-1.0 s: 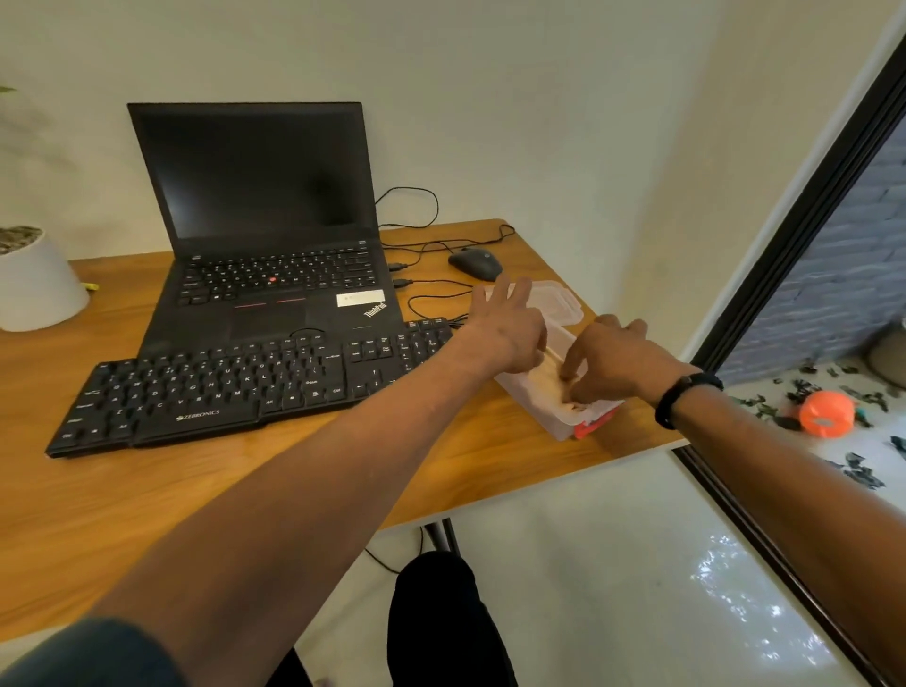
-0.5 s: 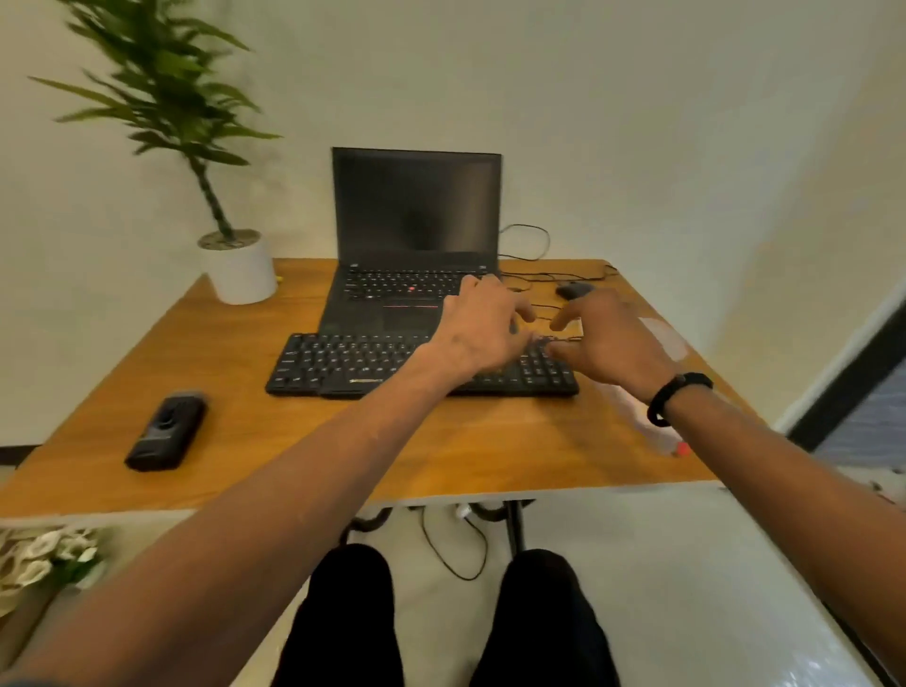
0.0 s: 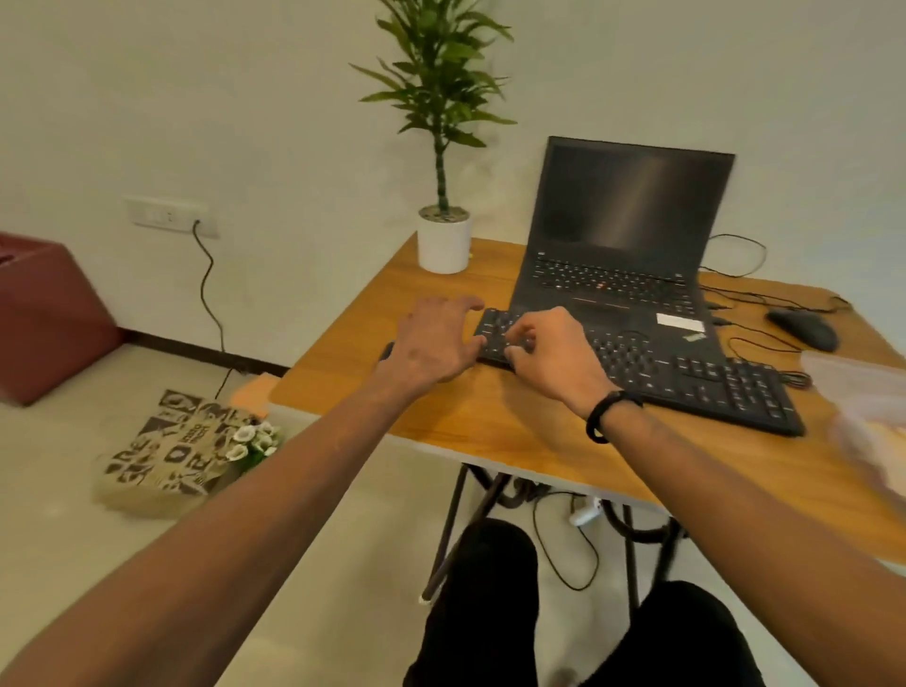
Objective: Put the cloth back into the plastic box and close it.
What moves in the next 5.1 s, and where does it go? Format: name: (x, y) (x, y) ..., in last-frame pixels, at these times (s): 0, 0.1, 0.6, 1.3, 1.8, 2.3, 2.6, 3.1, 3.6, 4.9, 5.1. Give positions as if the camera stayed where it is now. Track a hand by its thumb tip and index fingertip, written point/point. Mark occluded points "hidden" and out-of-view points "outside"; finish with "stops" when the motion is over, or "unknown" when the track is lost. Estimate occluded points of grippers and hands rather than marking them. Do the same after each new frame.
black cleaning brush: (388, 351) (393, 353) (418, 362) (686, 380) (683, 389) (689, 389) (690, 392) (684, 397) (680, 396) (893, 418) outside
left hand: (483, 338)/(476, 303) (446, 321)/(430, 295) (402, 340)/(408, 361) (671, 384)/(663, 356) (662, 385)/(658, 367) (669, 387)/(663, 370) (672, 393)/(667, 365) (668, 393)/(661, 369) (665, 393)/(659, 367) (847, 419)/(847, 399) (880, 430)/(894, 402)
right hand: (509, 354)/(508, 347) (477, 348)/(478, 346) (417, 347)/(426, 372) (693, 375)/(679, 365) (694, 377)/(678, 368) (699, 375)/(684, 367) (704, 376)/(685, 366) (689, 391)/(672, 373) (683, 397)/(672, 374) (855, 431)/outside outside

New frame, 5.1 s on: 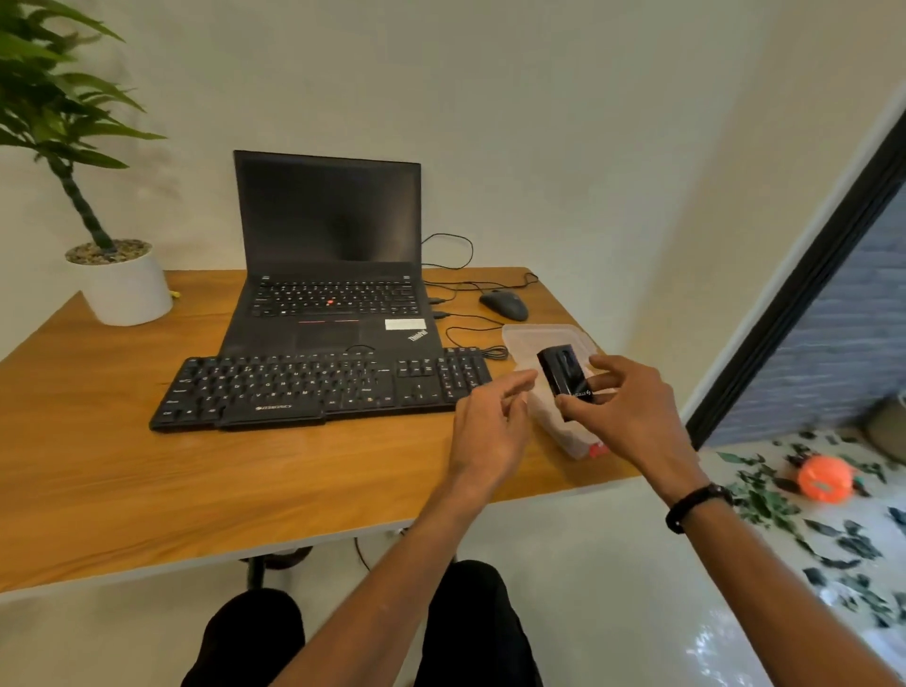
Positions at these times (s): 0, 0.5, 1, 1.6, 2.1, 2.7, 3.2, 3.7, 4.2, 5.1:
black cleaning brush: (566, 377) (569, 391) (576, 398) (576, 398) (576, 398) (576, 398) (576, 398) (576, 398) (576, 398) hidden
clear plastic box with red latches: (573, 428) (573, 428) (573, 428) (573, 428) (573, 428) (573, 428) (573, 428) (573, 428) (663, 361) (583, 304)
clear plastic lid: (545, 340) (545, 340) (551, 340) (564, 321) (584, 378) (581, 390) (576, 392) (576, 390) (578, 390) (560, 344)
left hand: (522, 391)/(529, 364) (543, 410)/(530, 378) (503, 323)/(515, 341) (520, 301)/(526, 314) (546, 329)/(534, 353) (545, 353)/(538, 356) (539, 362)/(533, 358) (541, 368)/(538, 351) (544, 361)/(542, 343) (562, 364)/(517, 349)
right hand: (555, 397)/(590, 353) (564, 413)/(579, 399) (593, 332)/(606, 337) (613, 329)/(613, 327) (639, 400)/(635, 383) (640, 430)/(627, 407) (621, 413)/(643, 408) (619, 414)/(627, 426) (617, 409)/(637, 416) (598, 325)/(599, 330)

